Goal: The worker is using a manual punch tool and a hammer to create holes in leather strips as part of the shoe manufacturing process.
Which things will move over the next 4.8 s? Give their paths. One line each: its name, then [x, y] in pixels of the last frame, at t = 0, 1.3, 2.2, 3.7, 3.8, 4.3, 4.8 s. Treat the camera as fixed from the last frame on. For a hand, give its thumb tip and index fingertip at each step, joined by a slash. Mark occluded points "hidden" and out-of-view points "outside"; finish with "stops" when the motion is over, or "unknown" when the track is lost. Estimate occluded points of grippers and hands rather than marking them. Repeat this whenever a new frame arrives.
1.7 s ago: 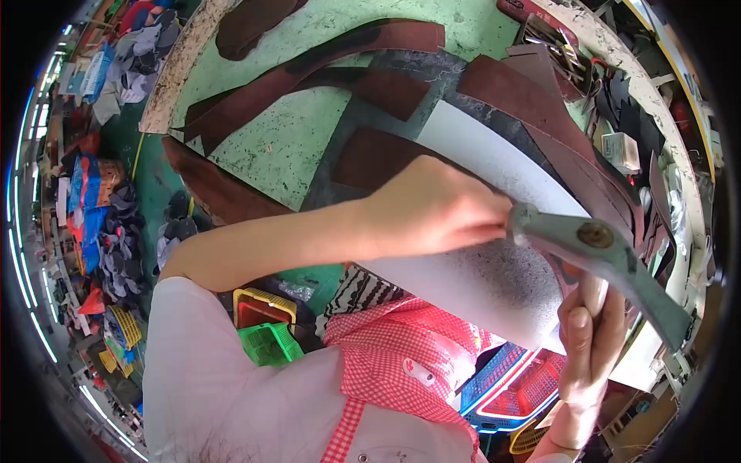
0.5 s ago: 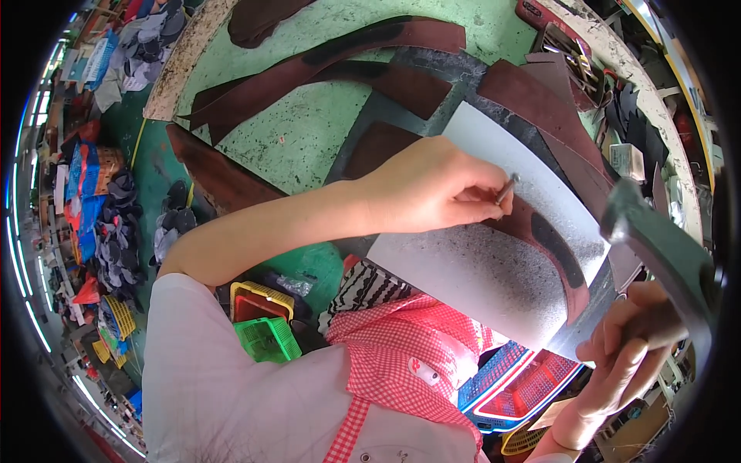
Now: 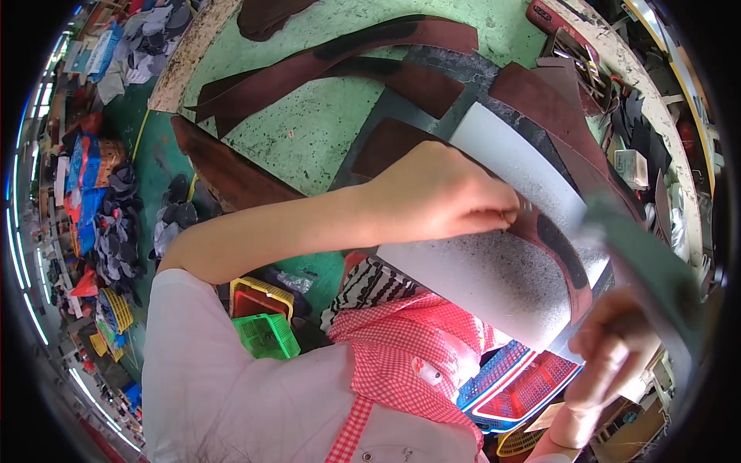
metal hammer with wooden handle: [654, 278] [655, 253] [648, 230] [622, 301] [622, 322] [600, 335] [631, 354]
small metal hole punch: [520, 207] [488, 185] [260, 12] [669, 162] [654, 173] [611, 248] [596, 269]
left hand: [489, 223]/[497, 208] [465, 204]/[472, 198] [276, 30]/[279, 28] [662, 175]/[661, 171] [646, 177]/[649, 170] [602, 273]/[602, 270] [584, 286]/[586, 282]
right hand: [600, 311]/[598, 290] [614, 321]/[600, 259] [646, 243]/[653, 232] [605, 321]/[603, 314] [609, 339]/[615, 314] [585, 359]/[587, 342] [612, 380]/[616, 355]

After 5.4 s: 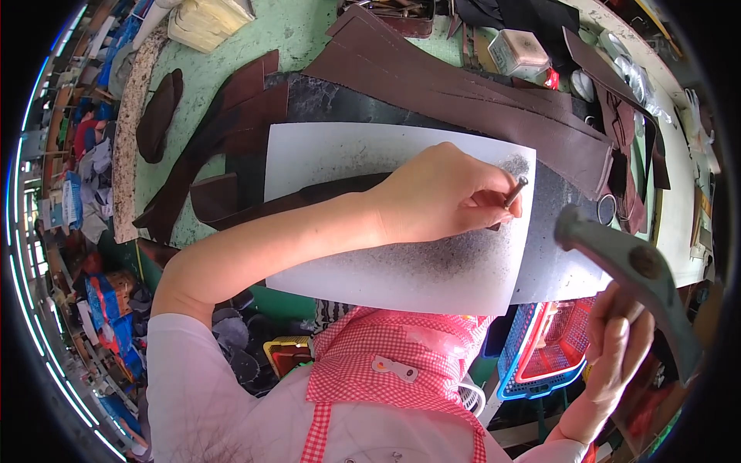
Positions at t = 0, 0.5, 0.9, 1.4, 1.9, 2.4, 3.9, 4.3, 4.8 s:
metal hammer with wooden handle: [637, 272] [647, 266] [658, 257] [677, 260] [581, 243] [655, 229] [659, 221] [675, 212] [619, 208]
small metal hole punch: [515, 192] [508, 188] [502, 181] [499, 195] [486, 182] [473, 169] [447, 172] [441, 174] [451, 191]
left hand: [501, 218]/[506, 209] [493, 217]/[498, 205] [490, 210]/[494, 203] [481, 217]/[485, 207] [467, 213]/[472, 203] [465, 205]/[467, 194] [436, 200]/[445, 191] [433, 202]/[432, 190] [419, 208]/[421, 192]
right hand: [615, 322]/[611, 280] [620, 319]/[602, 301] [625, 318]/[597, 297] [613, 315]/[597, 307] [571, 290]/[568, 263] [631, 296]/[606, 285] [585, 355]/[586, 296] [597, 294]/[580, 286] [545, 285]/[559, 276]

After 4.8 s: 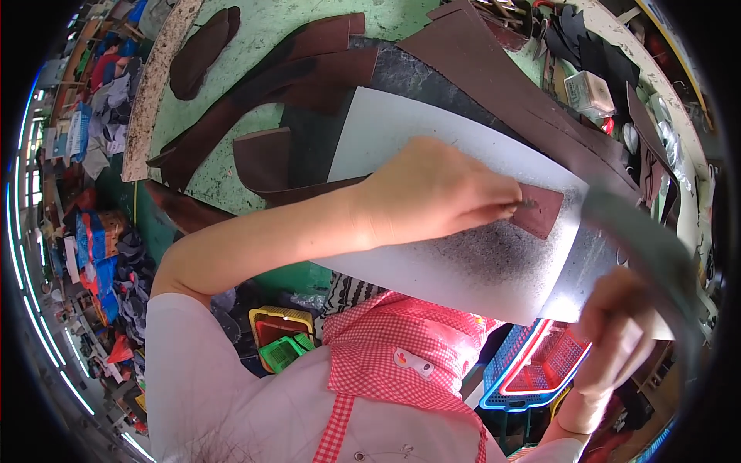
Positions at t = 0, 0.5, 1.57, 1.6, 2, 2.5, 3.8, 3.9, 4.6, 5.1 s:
metal hammer with wooden handle: [654, 255] [659, 238] [583, 260] [583, 260] [576, 265] [660, 279] [673, 291] [688, 295] [677, 277] [685, 270]
small metal hole punch: [523, 204] [501, 163] [622, 68] [621, 73] [563, 118] [565, 199] [558, 197] [559, 210] [543, 184] [540, 184]
left hand: [490, 211]/[496, 197] [487, 191]/[492, 185] [617, 97]/[612, 90] [617, 87]/[610, 80] [579, 141]/[569, 144] [549, 225]/[557, 218] [543, 223]/[552, 213] [541, 229]/[551, 221] [534, 212]/[540, 201] [532, 212]/[536, 201]
right hand: [596, 303]/[594, 299] [662, 297]/[628, 292] [572, 294]/[577, 268] [571, 294]/[577, 268] [564, 296]/[563, 291] [640, 322]/[636, 293] [638, 344]/[634, 299] [627, 359]/[621, 313] [640, 322]/[626, 291] [600, 391]/[596, 370]

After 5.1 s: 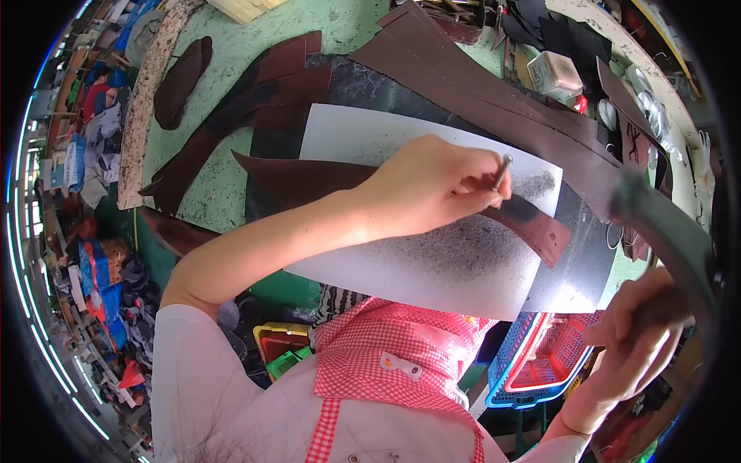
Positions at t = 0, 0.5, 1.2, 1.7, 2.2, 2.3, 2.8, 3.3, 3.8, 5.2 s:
metal hammer with wooden handle: [677, 243] [637, 253] [671, 243] [575, 212] [653, 214] [674, 224] [604, 224] [554, 200] [581, 191] [595, 227]
small metal hole punch: [501, 174] [495, 177] [485, 183] [468, 173] [450, 163] [451, 168] [442, 173] [432, 178] [413, 164] [516, 176]
left hand: [496, 203]/[500, 191] [477, 211]/[486, 201] [467, 211]/[475, 197] [451, 205]/[452, 194] [445, 195]/[452, 182] [443, 200]/[449, 188] [430, 208]/[435, 200] [415, 200]/[416, 193] [411, 198]/[414, 181] [508, 202]/[507, 194]
right hand: [591, 385]/[586, 362] [575, 297]/[571, 282] [576, 322]/[583, 311] [586, 269]/[569, 248] [626, 286]/[598, 266] [628, 312]/[598, 281] [584, 291]/[575, 258] [554, 279]/[554, 262] [566, 274]/[537, 224] [574, 245]/[580, 248]

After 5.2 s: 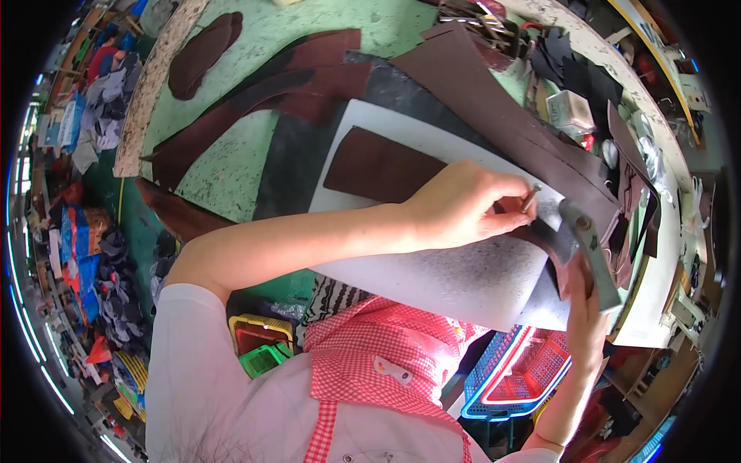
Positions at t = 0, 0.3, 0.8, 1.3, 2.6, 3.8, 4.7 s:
metal hammer with wooden handle: [588, 252] [559, 259] [558, 262] [587, 264] [609, 249] [659, 255] [652, 240]
small metal hole punch: [529, 199] [587, 81] [512, 97] [514, 193] [504, 195] [491, 188] [477, 181]
left hand: [519, 221]/[519, 214] [587, 100]/[585, 91] [529, 111]/[523, 111] [505, 220]/[509, 213] [494, 227]/[500, 215] [480, 215]/[483, 208] [471, 215]/[474, 205]
right hand: [568, 267]/[573, 270] [553, 284]/[554, 274] [551, 292]/[557, 266] [579, 298]/[587, 270] [607, 286]/[588, 278] [608, 347]/[599, 343] [550, 340]/[544, 329]

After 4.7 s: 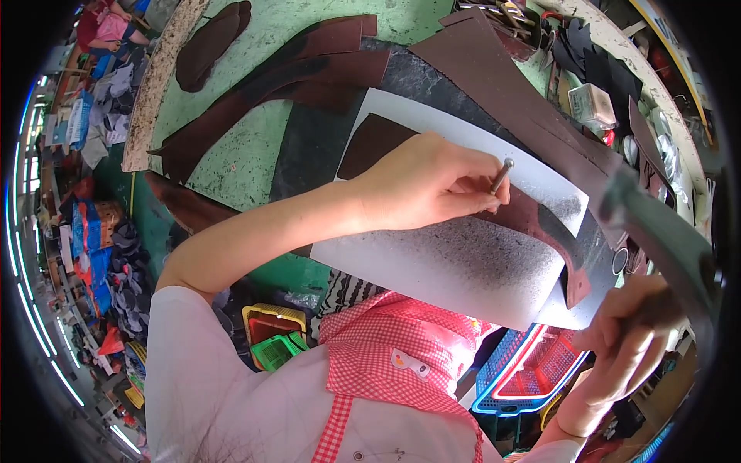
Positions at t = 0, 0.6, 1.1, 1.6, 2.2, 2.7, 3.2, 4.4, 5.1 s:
metal hammer with wooden handle: [674, 249] [583, 233] [573, 235] [618, 269] stops
small metal hole punch: [501, 176] [489, 165] [477, 156] [437, 154] [422, 201] [191, 116] [633, 130] [457, 75] [495, 89]
curved brown leather strip: [388, 141] [388, 141] [388, 141] [388, 141] [460, 218] [281, 100] [249, 79] stops
stack of brown leather strips: [529, 118] [529, 118] [529, 118] [529, 118] [529, 118] [518, 107] hidden [524, 121] [593, 205]
left hand: [495, 212]/[498, 201] [471, 218]/[482, 203] [473, 198]/[479, 185] [422, 178]/[424, 168] [401, 209]/[406, 199] [193, 125]/[197, 116] [592, 173]/[616, 169] [438, 93]/[440, 85] [468, 120]/[477, 111]
right hand: [571, 346]/[563, 332] [566, 295]/[559, 287] [554, 295]/[553, 272] [614, 283]/[625, 275] [550, 143]/[567, 99] [538, 147]/[549, 116] unknown

